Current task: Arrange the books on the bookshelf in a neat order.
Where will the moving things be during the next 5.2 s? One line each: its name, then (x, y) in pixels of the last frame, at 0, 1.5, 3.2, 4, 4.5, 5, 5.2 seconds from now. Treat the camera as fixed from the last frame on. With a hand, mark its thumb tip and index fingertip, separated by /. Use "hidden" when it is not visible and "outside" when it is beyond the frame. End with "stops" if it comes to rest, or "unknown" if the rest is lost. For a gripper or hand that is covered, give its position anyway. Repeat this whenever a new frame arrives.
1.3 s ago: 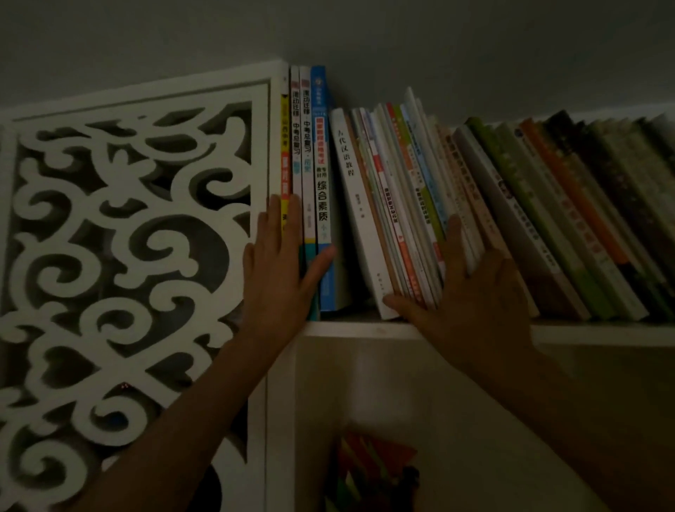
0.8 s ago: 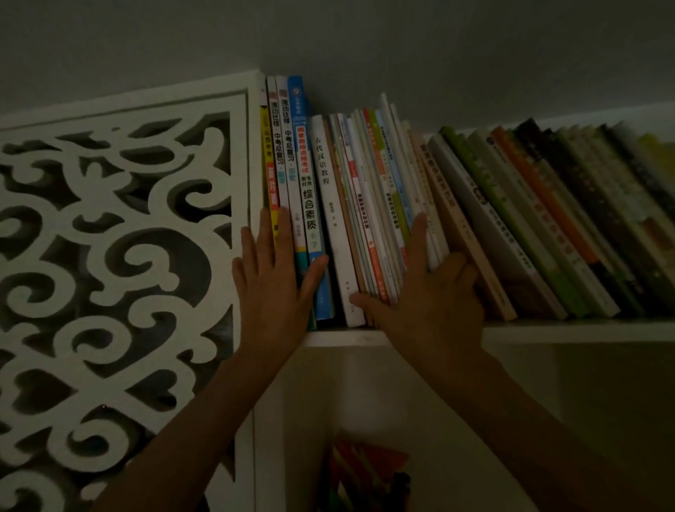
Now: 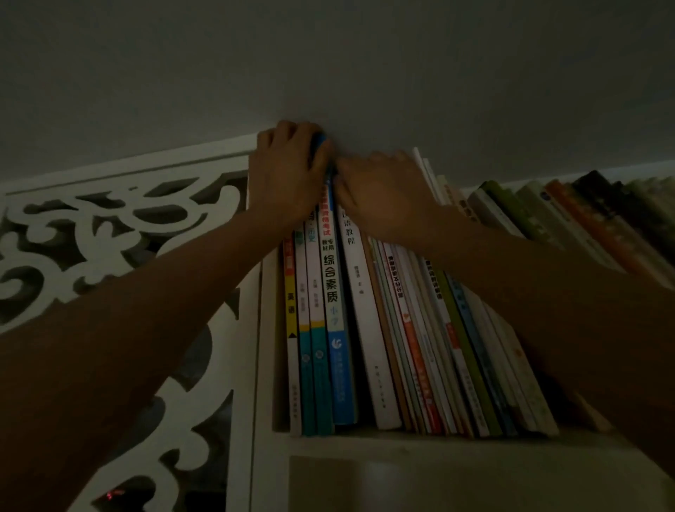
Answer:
bunch of thin, mostly white books: (413, 306) (407, 292) (394, 282) stops
peach paperback: (522, 306) (522, 306) (522, 297) (509, 304) (509, 304) (498, 301) (481, 295)
white and olive green pair of books: (504, 216) (504, 216) (504, 216) (504, 216) (536, 285) (519, 288) (502, 289)
left hand: (326, 139)/(319, 128) (394, 263)/(384, 226) (583, 339)/(529, 256) (513, 317)/(475, 253) (469, 316)/(438, 258) (475, 334)/(437, 261) (472, 332)/(435, 261)
right hand: (343, 179)/(354, 186) (412, 159)/(408, 138) (650, 323)/outside (549, 319)/(578, 273) (562, 316)/(559, 295) (520, 325)/(561, 370) (494, 328)/(525, 359)

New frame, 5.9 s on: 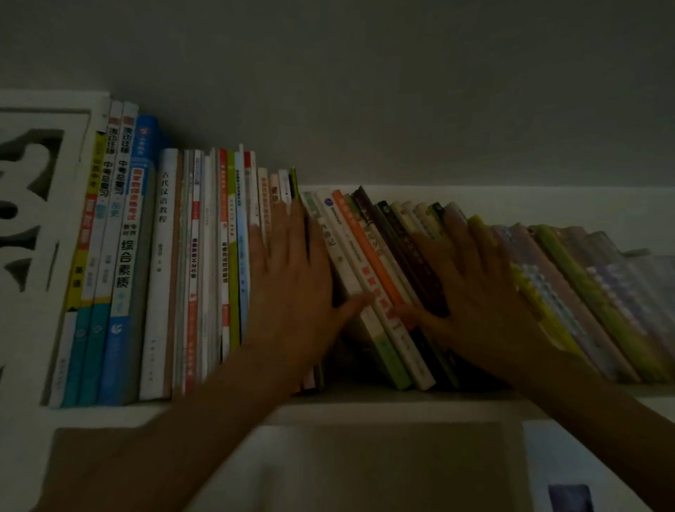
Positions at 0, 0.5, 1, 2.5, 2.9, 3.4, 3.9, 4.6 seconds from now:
white and green paperback: (355, 290) (355, 290) (355, 290) (318, 286) stops
white book with red title: (377, 290) (377, 290) (377, 290) (339, 290) (342, 285) stops
left hand: (381, 282)/(316, 198) (368, 281)/(341, 233) (360, 283)/(327, 225) (345, 347)/(305, 285) (292, 336)/(282, 254) (268, 340)/(246, 287) (247, 329)/(238, 251) (180, 293)/(168, 213)
right hand: (394, 301)/(415, 223) (396, 278)/(409, 222) (389, 253)/(399, 216) (302, 163)/(305, 184) (272, 145)/(280, 174) (236, 142)/(245, 158) (216, 149)/(225, 122) (208, 182)/(212, 125)

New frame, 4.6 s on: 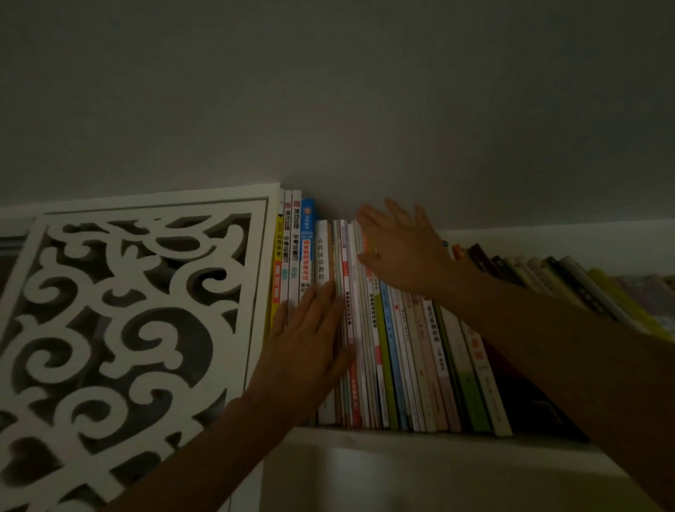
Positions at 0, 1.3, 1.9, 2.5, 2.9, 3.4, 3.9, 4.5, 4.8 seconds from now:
orange book bunched with thin dark books: (517, 354) (529, 330) (521, 335) (514, 323) (526, 330) (510, 328) (505, 324) (492, 324) (492, 324)
dark brown book: (582, 352) (582, 352) (582, 352) (582, 352) (582, 352) (550, 338) (548, 333) (520, 316) (520, 313)
bunch of cream, black and yellow books: (580, 296) (580, 296) outside (667, 352) (663, 357) (627, 341) (630, 342) (625, 341) (633, 347)
left hand: (362, 340)/(342, 276) (615, 351)/(513, 275) (586, 383)/(503, 289) (561, 390)/(525, 277) (587, 377)/(509, 287) (574, 387)/(478, 303) (563, 379)/(483, 290) (549, 373)/(469, 298) (617, 350)/(566, 304)
right hand: (356, 246)/(356, 201) (589, 268)/(578, 255) (541, 269)/(576, 278) (561, 232)/(581, 261) (533, 251)/(545, 243) (542, 371)/(588, 353) (539, 327)/(558, 276) (527, 304)/(553, 259) outside/(661, 297)

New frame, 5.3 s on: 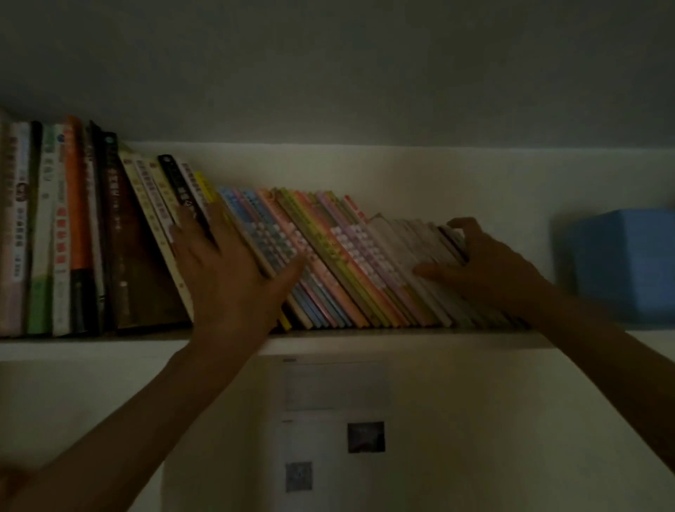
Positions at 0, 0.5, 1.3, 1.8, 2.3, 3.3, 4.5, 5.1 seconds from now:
bunch of cream, black and yellow books: (200, 238) (197, 245) (157, 235) stops
thin cream book: (253, 259) (253, 259) (236, 258) (230, 210) (229, 250) (205, 251) stops
bunch of colorful thin books: (327, 259) (327, 259) (307, 259) (291, 246) (297, 248) (267, 248) (274, 261) (272, 256)
bunch of gray magazines: (443, 272) (429, 268) (390, 249) (362, 245) (375, 246) (338, 256) (360, 278) (351, 268)
left hand: (314, 255)/(213, 199) (286, 303)/(229, 213) (294, 236)/(225, 212) (270, 239)/(220, 157) (228, 202)/(240, 210) (272, 308)/(237, 205) (250, 182)/(232, 185) (284, 307)/(259, 230)
right hand: (412, 265)/(442, 218) (397, 257)/(420, 246) (353, 229)/(386, 228) (338, 209)/(367, 208) (343, 205)/(379, 198) (297, 236)/(328, 196) (261, 180)/(277, 175) (307, 251)/(337, 222)

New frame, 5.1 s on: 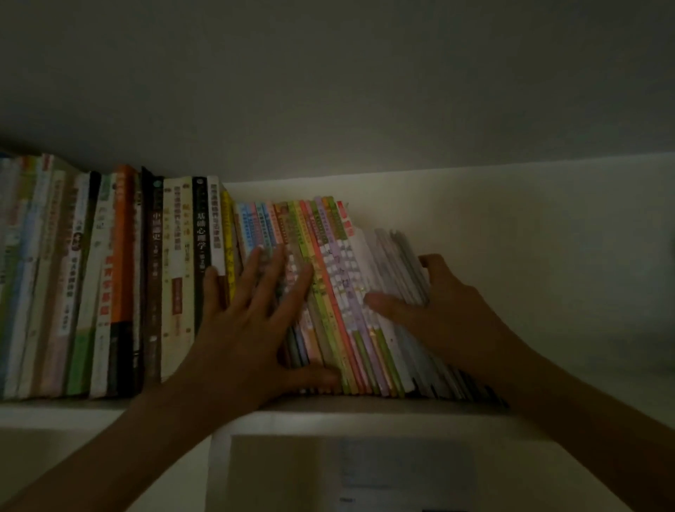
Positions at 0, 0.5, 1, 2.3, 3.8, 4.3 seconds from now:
bunch of colorful thin books: (322, 298) (323, 274) stops
left hand: (339, 364)/(307, 269) (226, 308)/(180, 237) (211, 311)/(160, 235) (31, 347)/(12, 246) outside outside
right hand: (367, 295)/(398, 256) (353, 281)/(403, 232) (353, 293)/(421, 232) (100, 286)/(136, 241) outside/(23, 176) outside/(22, 157)

